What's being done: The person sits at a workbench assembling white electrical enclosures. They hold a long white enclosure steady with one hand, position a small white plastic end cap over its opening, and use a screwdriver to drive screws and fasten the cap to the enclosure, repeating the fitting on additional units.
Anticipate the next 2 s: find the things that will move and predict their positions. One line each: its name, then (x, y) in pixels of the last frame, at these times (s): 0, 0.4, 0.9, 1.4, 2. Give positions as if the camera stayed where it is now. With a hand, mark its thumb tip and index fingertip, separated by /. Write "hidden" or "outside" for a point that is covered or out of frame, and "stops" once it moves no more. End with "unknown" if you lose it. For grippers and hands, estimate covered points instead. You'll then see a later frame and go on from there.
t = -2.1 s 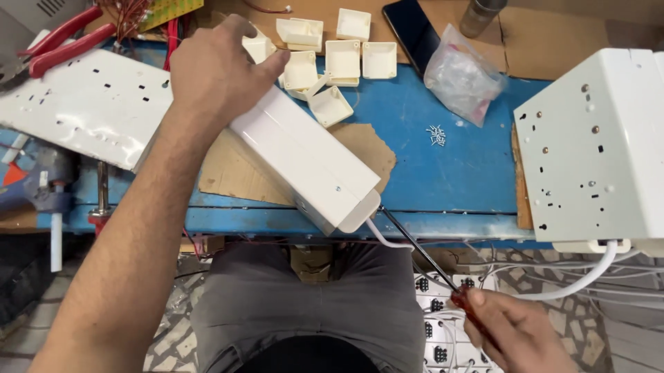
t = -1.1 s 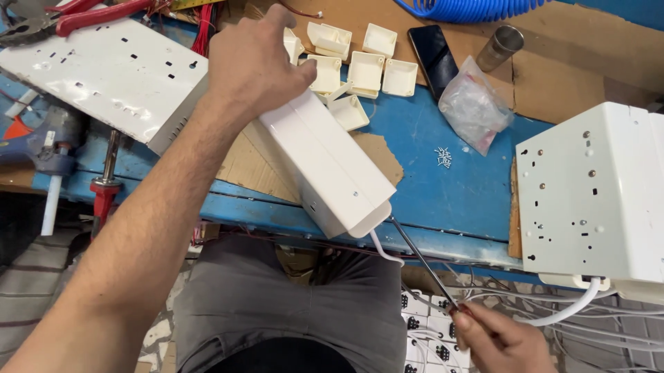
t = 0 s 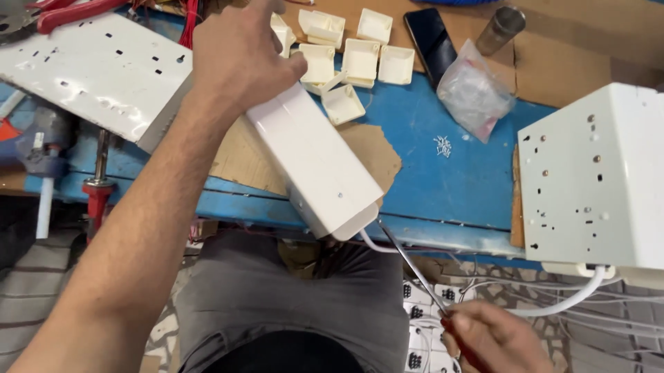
red-handled screwdriver: (437, 300) (439, 297) (440, 305) (493, 194) (432, 133)
left hand: (290, 61)/(274, 14) (291, 58)/(274, 14) (300, 60)/(286, 15) (297, 59)/(279, 21) (299, 62)/(283, 28)
right hand: (454, 317)/(448, 321) (450, 324)/(459, 308) (447, 335)/(443, 328) (467, 216)/(471, 214) (439, 149)/(443, 145)

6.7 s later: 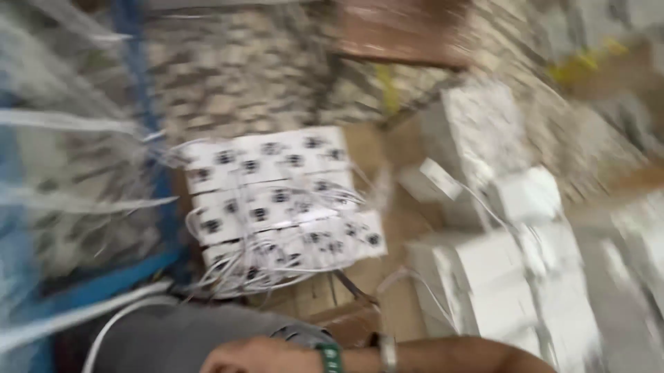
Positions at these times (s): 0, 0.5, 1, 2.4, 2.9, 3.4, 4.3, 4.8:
red-handled screwdriver: hidden hidden outside outside outside (65, 346) outside outside

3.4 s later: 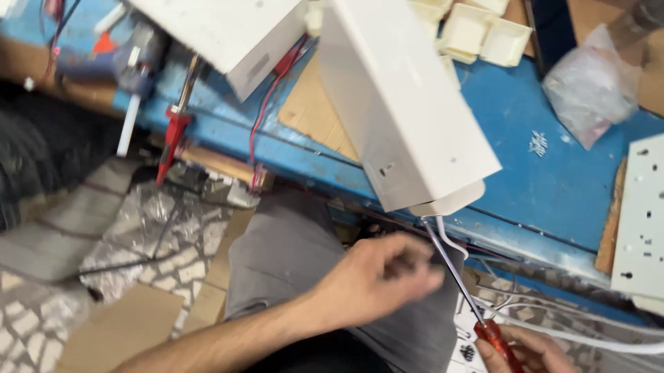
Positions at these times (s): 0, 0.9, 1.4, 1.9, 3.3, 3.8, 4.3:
long white enclosure with end cap: (405, 107) (381, 119) (384, 117) (385, 123) (462, 146) (421, 138) (408, 122)
red-handled screwdriver: (471, 304) (447, 301) (431, 304) (434, 308) hidden hidden (432, 314)
left hand: (424, 275)/(420, 253) (423, 25)/outside (418, 20)/outside (412, 26)/outside (506, 61)/(483, 25) (440, 35)/(420, 6) (437, 26)/(427, 3)
right hand: (482, 338)/(493, 330) (467, 325)/(463, 337) (456, 333)/(459, 329) (463, 334)/(454, 343) unknown

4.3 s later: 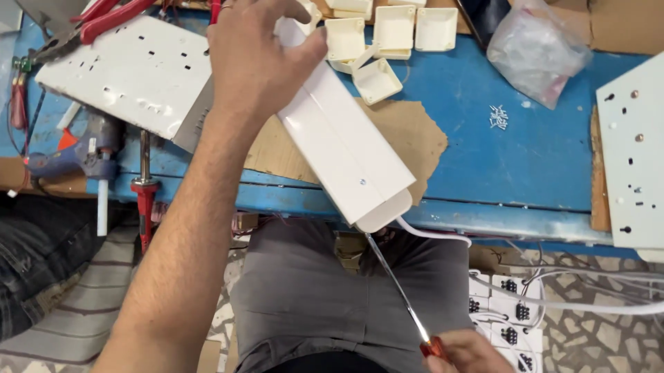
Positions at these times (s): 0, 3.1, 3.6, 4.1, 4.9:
long white enclosure with end cap: (335, 133) (359, 110) (359, 110) (337, 123) (311, 138)
red-handled screwdriver: (413, 314) (428, 280) (425, 306) (408, 310) (408, 312)
right hand: (450, 356)/(426, 340) (442, 324)/(466, 303) (438, 336)/(456, 317) (426, 354)/(425, 336) (437, 330)/(427, 340)

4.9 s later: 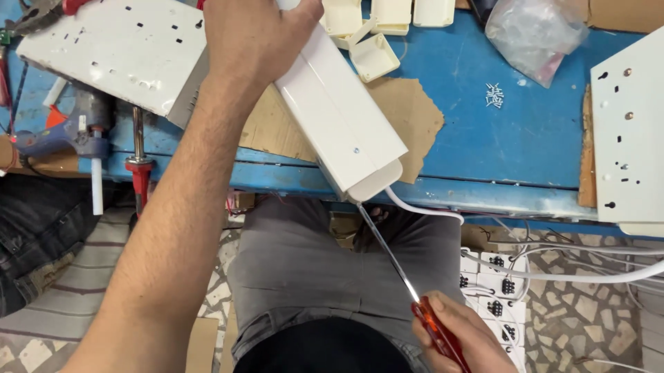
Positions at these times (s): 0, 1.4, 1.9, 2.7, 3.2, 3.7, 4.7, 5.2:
long white enclosure with end cap: (329, 104) (325, 121) (325, 115) (322, 122) (321, 118) stops
red-handled screwdriver: (411, 289) (408, 293) (430, 289) (466, 284) stops
left hand: (314, 5)/outside (308, 14)/outside (305, 19)/outside (299, 24)/outside (294, 18)/outside (295, 24)/outside stops

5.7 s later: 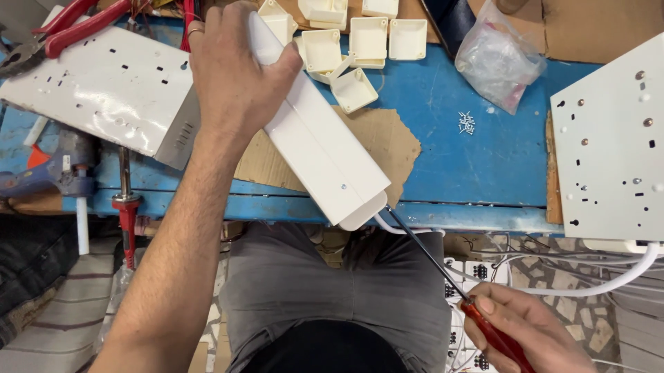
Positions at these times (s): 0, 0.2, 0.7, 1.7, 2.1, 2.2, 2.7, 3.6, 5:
red-handled screwdriver: (459, 289) (462, 282) (461, 281) (409, 311) (401, 309) (399, 302) (401, 306) (439, 231) (403, 148)
left hand: (287, 56)/(251, 13) (283, 56)/(250, 19) (274, 63)/(245, 12) (277, 57)/(252, 12) (277, 61)/(250, 18) (273, 62)/(248, 18) (271, 60)/(244, 16) (273, 60)/(244, 23) (282, 66)/(241, 26)
right hand: (479, 303)/(470, 317) (477, 306)/(490, 295) (496, 289)/(494, 293) (436, 340)/(439, 318) (421, 334)/(428, 314) (415, 329)/(426, 307) (429, 320)/(418, 321) (445, 265)/(453, 246) (363, 215)/(353, 225)

